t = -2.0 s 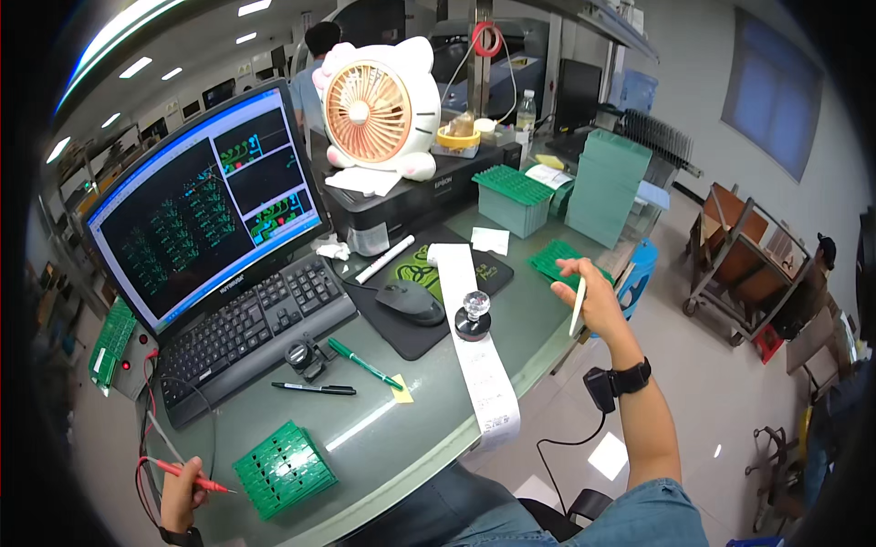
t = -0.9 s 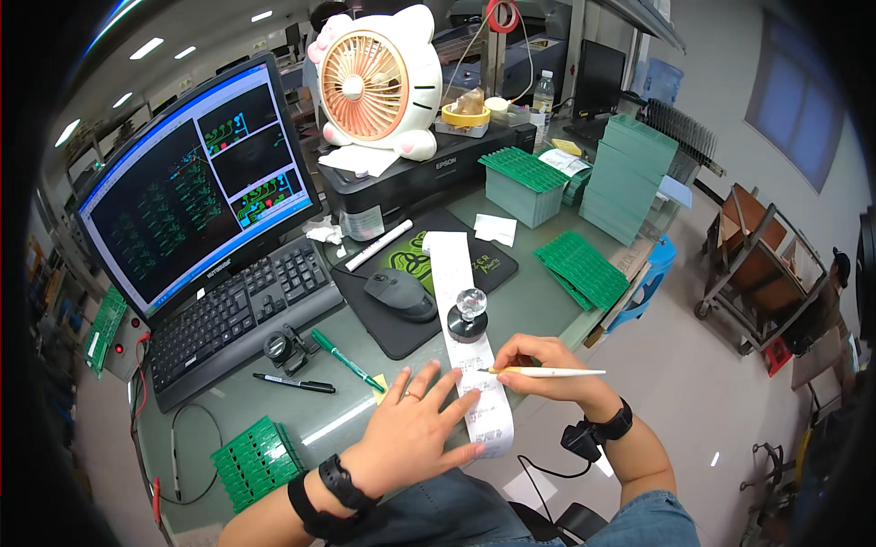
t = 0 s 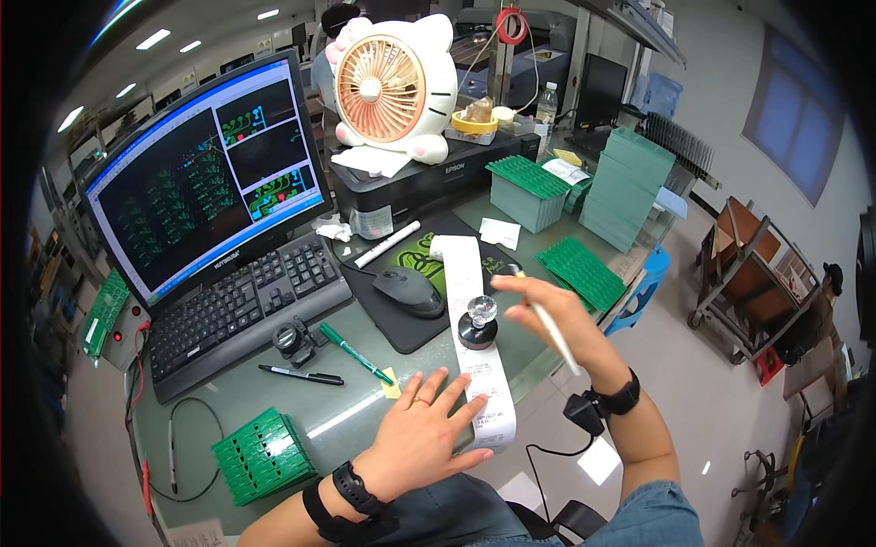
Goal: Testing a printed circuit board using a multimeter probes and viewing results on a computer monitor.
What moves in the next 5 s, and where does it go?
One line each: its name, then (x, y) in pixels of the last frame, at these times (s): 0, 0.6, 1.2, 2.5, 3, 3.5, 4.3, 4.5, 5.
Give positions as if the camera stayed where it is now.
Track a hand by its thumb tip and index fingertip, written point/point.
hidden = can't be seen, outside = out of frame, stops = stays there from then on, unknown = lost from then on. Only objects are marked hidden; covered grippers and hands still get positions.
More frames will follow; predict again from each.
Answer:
white craft knife: (550, 327) (475, 269) (500, 241) (534, 299) (524, 354) (497, 535) (436, 537) (478, 531) (468, 517)
paperweight with clear knob and black base: (479, 323) (457, 270) (448, 237) stops
left hand: (487, 451)/(483, 398) (488, 455)/(481, 399) (462, 544)/(458, 514) outside outside unknown
right hand: (509, 315)/(505, 283) (457, 269)/(456, 243) (476, 233)/(485, 207) (508, 279)/(503, 260) (481, 329)/(484, 318) outside (417, 543)/(419, 529) (452, 541)/(453, 531) (441, 530)/(450, 523)

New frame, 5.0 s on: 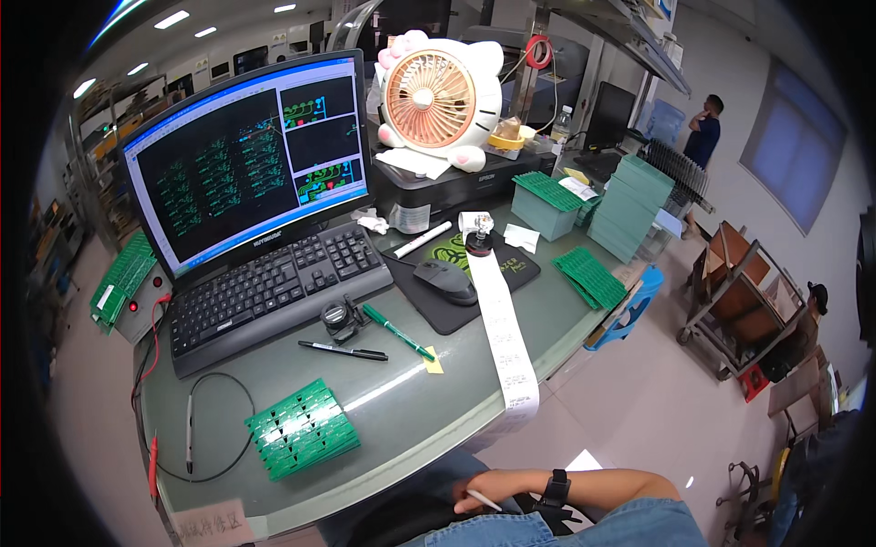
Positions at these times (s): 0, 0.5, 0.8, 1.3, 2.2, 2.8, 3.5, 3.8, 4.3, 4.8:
white craft knife: (482, 499) (475, 489) (525, 462) (538, 467) (520, 472) (504, 479) (483, 487) (481, 491) (480, 490) (529, 468)
left hand: outside (346, 497)/(342, 489) outside/(329, 546) outside outside outside (323, 542)/outside outside outside (241, 539)/outside
right hand: (457, 511)/(463, 506) (443, 511)/(443, 508) (486, 490)/(484, 488) (502, 495)/(498, 486) (494, 496)/(490, 491) (469, 496)/(462, 498) (447, 503)/(442, 503) (443, 505)/(438, 505) (445, 505)/(435, 504) (477, 484)/(476, 491)

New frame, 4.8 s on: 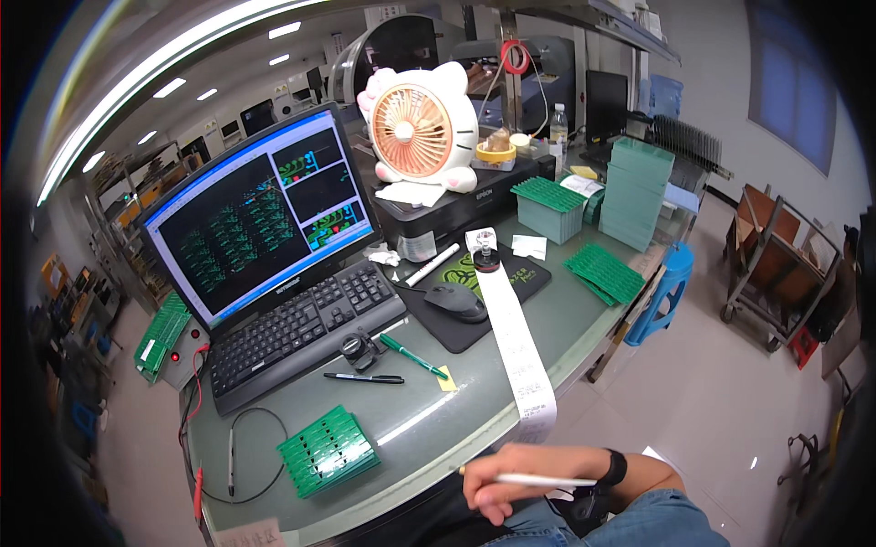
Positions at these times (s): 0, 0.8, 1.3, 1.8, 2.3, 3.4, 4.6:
red test probe: (199, 492) (199, 492) (199, 492) (199, 492) (199, 492) (198, 495) (163, 527)
white craft knife: (534, 480) (381, 287) (373, 290) (376, 288) (383, 277) (378, 423) (294, 377)
left hand: outside (182, 406)/(201, 422) (184, 406)/(204, 423) (184, 406)/(204, 422) (185, 405)/(206, 420) (203, 494)/(188, 491) (149, 513)/(146, 505)
right hand: (477, 498)/(481, 505) (353, 283)/(358, 282) (348, 283)/(355, 281) (349, 284)/(355, 282) (363, 271)/(371, 269) (343, 438)/(341, 417) (281, 377)/(275, 365)

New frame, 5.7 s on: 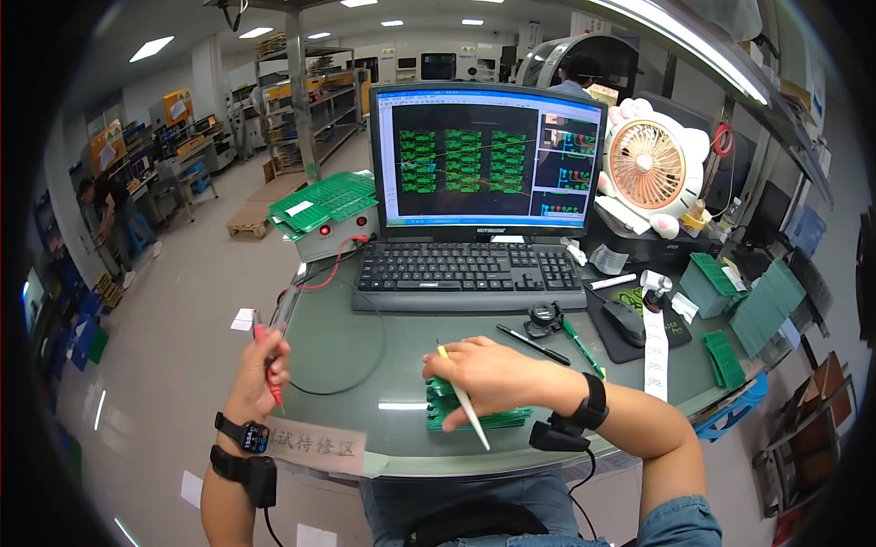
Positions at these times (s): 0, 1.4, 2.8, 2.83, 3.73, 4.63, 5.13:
red test probe: (268, 366) (386, 387) (355, 358) (356, 360) (360, 365) (362, 370) hidden
grey test probe: (272, 342) (409, 368) (480, 398) stops
white craft knife: (465, 401) (458, 374) (490, 403) (489, 403) stops
left hand: (273, 332)/(278, 339) (419, 392)/(414, 411) (382, 377)/(373, 358) (383, 379)/(375, 360) (386, 381)/(382, 365) (389, 388)/(380, 368) unknown
right hand: (448, 419)/(431, 372) (407, 369)/(407, 372) (448, 400)/(463, 389) (446, 402)/(461, 390) (445, 417)/(459, 395) (438, 409)/(453, 395) (439, 410)/(455, 396)

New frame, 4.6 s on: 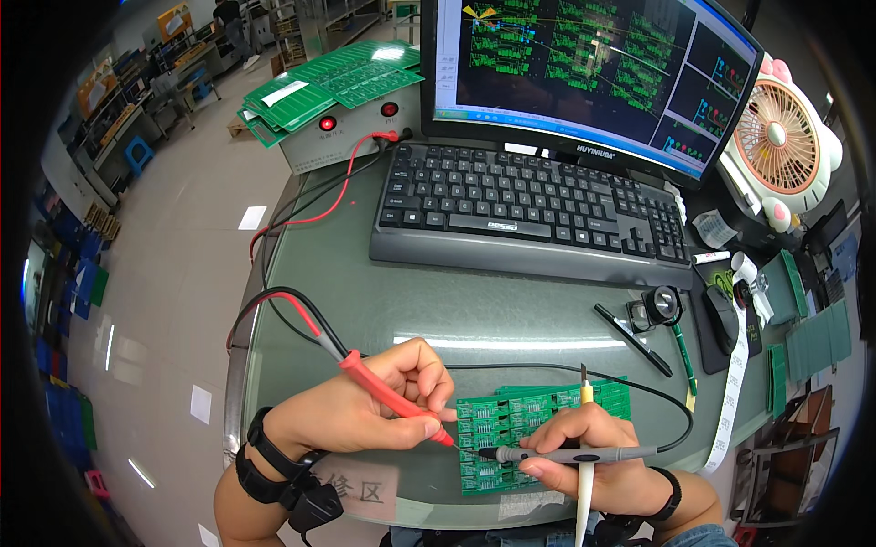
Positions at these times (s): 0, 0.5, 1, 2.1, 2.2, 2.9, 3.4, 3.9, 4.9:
red test probe: (393, 398) hidden hidden hidden (395, 402) (400, 419) (361, 406) (388, 463) (397, 481)
grey test probe: (571, 454) (574, 456) (572, 457) (574, 462) (573, 461) (443, 396) (351, 365) (400, 451) (410, 475)
white craft knife: (586, 469) (590, 471) (587, 472) (588, 475) (587, 474) (560, 453) (575, 454) (714, 329) (689, 344)
green circuit board panel: (531, 436) (531, 436) (531, 436) (531, 436) (531, 436) (531, 436) (550, 432) (560, 432) (560, 432)
right hand: (519, 470)/(545, 449) (522, 471)/(547, 450) (519, 472)/(547, 450) (518, 476)/(546, 453) (517, 476)/(546, 453) (499, 466)/(523, 417) (536, 494)/(546, 429) (704, 304)/(715, 289) (668, 330)/(677, 324)

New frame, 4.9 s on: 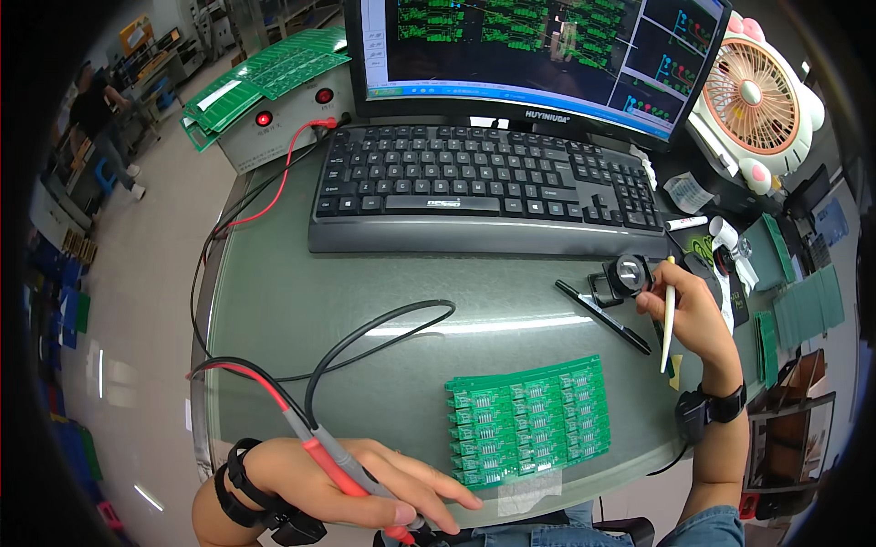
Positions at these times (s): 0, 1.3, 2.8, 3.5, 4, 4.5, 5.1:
red test probe: (349, 485) (284, 441) hidden hidden hidden hidden hidden
white craft knife: (669, 316) (646, 390) hidden hidden hidden hidden hidden
black folding magnifier: (621, 279) (456, 448) (427, 469) (424, 470) (430, 470) (430, 471) (437, 468)
left hand: (405, 518)/(456, 526) (391, 519)/(418, 506) (395, 492)/(413, 486) (396, 489)/(418, 485) (392, 489)/(414, 485) (391, 487)/(414, 483) (391, 482)/(415, 478)
right hand: (645, 302)/(655, 296) (619, 414)/(546, 388) (528, 470)/(534, 466) (543, 490)/(551, 475) (556, 453)/(544, 464) (552, 463)/(546, 469) (557, 462)/(567, 440)

